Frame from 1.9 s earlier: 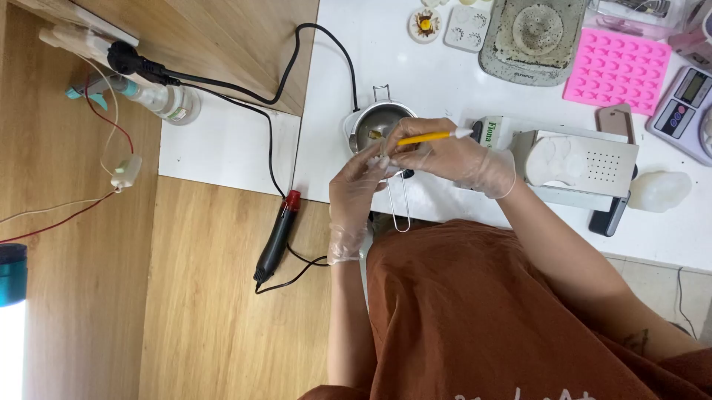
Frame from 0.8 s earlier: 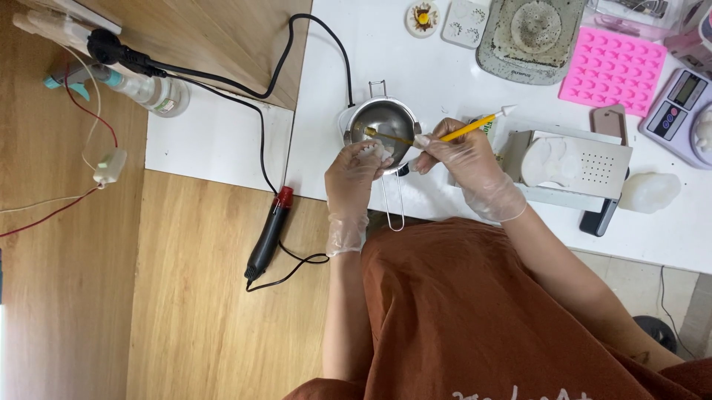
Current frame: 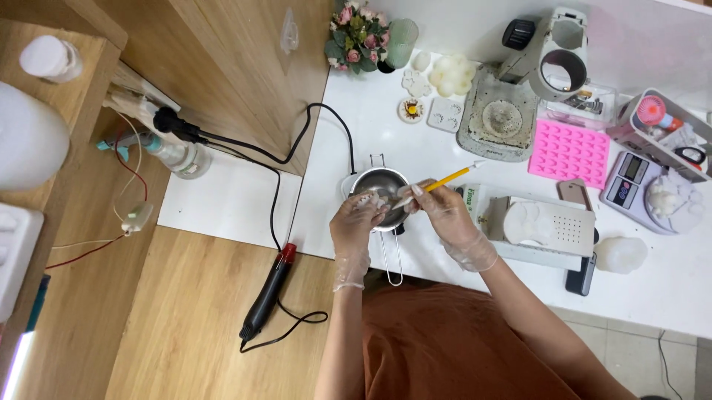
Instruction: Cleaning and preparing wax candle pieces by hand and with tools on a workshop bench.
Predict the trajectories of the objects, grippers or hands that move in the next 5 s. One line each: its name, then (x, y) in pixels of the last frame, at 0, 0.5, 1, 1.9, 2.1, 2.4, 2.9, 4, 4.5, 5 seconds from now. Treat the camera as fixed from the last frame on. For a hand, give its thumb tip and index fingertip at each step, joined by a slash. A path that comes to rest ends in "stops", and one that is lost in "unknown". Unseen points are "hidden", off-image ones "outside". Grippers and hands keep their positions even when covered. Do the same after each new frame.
yellow sculpting tool with white tips: (441, 182) (436, 191) (432, 196) (432, 194) (433, 194) (433, 191) (432, 189) (430, 182) (427, 186) (420, 192)
left hand: (374, 199)/(374, 194) (378, 206)/(377, 200) (378, 209)/(377, 202) (378, 206)/(377, 202) (376, 202)/(375, 199) (378, 202)/(377, 200) (379, 200)/(377, 199) (377, 199)/(378, 198) (365, 194)/(369, 195) (357, 194)/(367, 192)
right hand: (415, 193)/(403, 194) (407, 199)/(396, 199) (406, 203)/(398, 203) (405, 202)/(397, 204) (408, 199)/(400, 201) (407, 196)/(400, 198) (407, 194)/(399, 196) (402, 191)/(397, 190) stops

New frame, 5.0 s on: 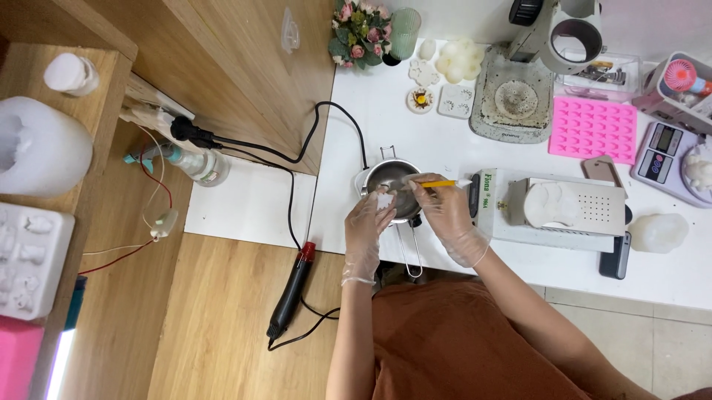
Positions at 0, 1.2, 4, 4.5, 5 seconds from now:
yellow sculpting tool with white tips: (434, 184) (445, 223) (587, 121) (581, 135) (647, 142)
right hand: (412, 185)/(408, 179) (421, 212)/(420, 202) (594, 131)/(598, 129) (590, 121)/(595, 122) (661, 110)/(652, 112)

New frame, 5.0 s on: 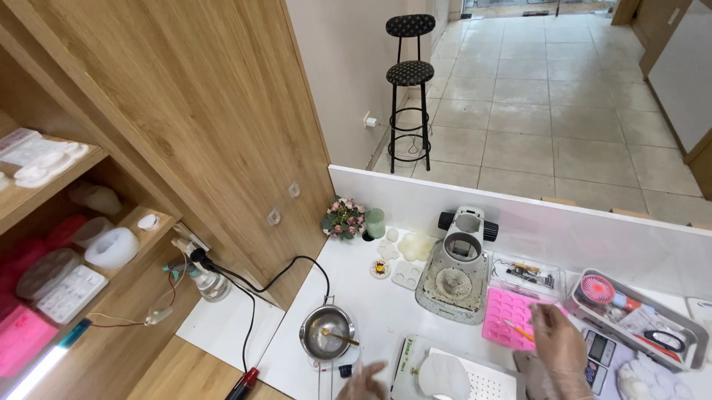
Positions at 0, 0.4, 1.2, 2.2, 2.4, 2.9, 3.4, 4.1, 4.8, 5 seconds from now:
small white wax piece: hidden (406, 372) outside outside outside outside outside outside outside outside
left hand: (362, 358)/(380, 353) (370, 361)/(397, 332) outside outside outside outside outside outside outside outside
right hand: (530, 310)/(535, 312) (468, 363)/(453, 352) outside outside outside outside outside outside outside outside

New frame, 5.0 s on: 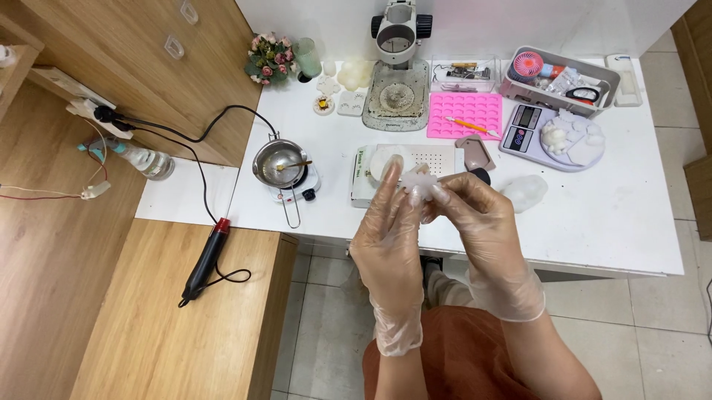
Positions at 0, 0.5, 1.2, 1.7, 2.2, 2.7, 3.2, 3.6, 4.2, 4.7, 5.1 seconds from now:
small white wax piece: (421, 183) (423, 181) (417, 186) (415, 171) (482, 153) (576, 163) (577, 151) (586, 153) (571, 163) (576, 170) hidden
left hand: (412, 200)/(394, 165) (413, 186)/(408, 163) (407, 170)/(421, 163) (358, 166)/(388, 144) (392, 170)/(416, 160) (435, 177)/(454, 186) (464, 166)/(476, 184) (465, 165)/(477, 184) (441, 187)/(454, 199) (445, 189)/(454, 195) (424, 199)/(397, 172)
right hand: (437, 192)/(430, 193) (430, 196)/(425, 192) (426, 194)/(420, 194) (431, 177)/(416, 185) (497, 162)/(478, 171) (580, 168)/(576, 176) (586, 149)/(585, 157) (596, 149)/(589, 160) (578, 164)/(575, 170) (579, 173)/(580, 184) (604, 174)/(600, 185)

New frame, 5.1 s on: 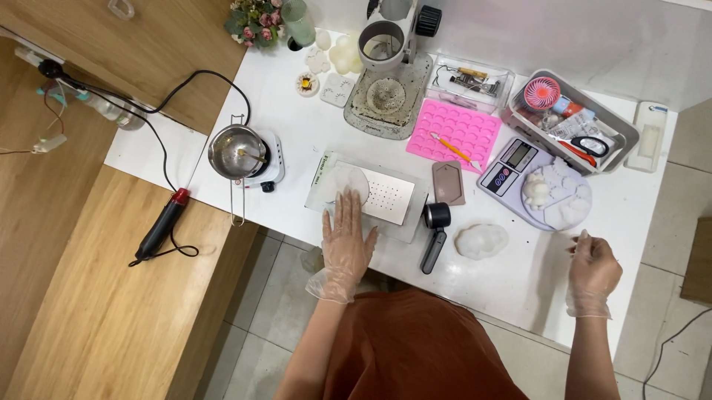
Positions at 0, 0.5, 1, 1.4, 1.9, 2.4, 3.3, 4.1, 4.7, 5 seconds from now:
black handheld fan: (435, 236) (435, 236) (424, 230) (420, 228) (432, 220) (436, 222) (380, 187) (378, 199) (372, 212) (374, 217)
left hand: (376, 227)/(354, 193) (373, 218)/(352, 182) (374, 219)/(364, 179) (370, 220)/(359, 178) (365, 218)/(358, 179) (360, 216)/(350, 178) (364, 204)/(336, 172) (365, 210)/(341, 172) (372, 203)/(346, 161) (373, 204)/(347, 161)
right hand: (585, 236)/(577, 245) (480, 223)/(478, 222) (410, 241)/(423, 252) (409, 235)/(426, 250) (415, 228)/(436, 240) (424, 232)/(436, 236) (373, 201)/(383, 182) (362, 202)/(385, 194) (356, 205)/(367, 202) (354, 205)/(368, 203)

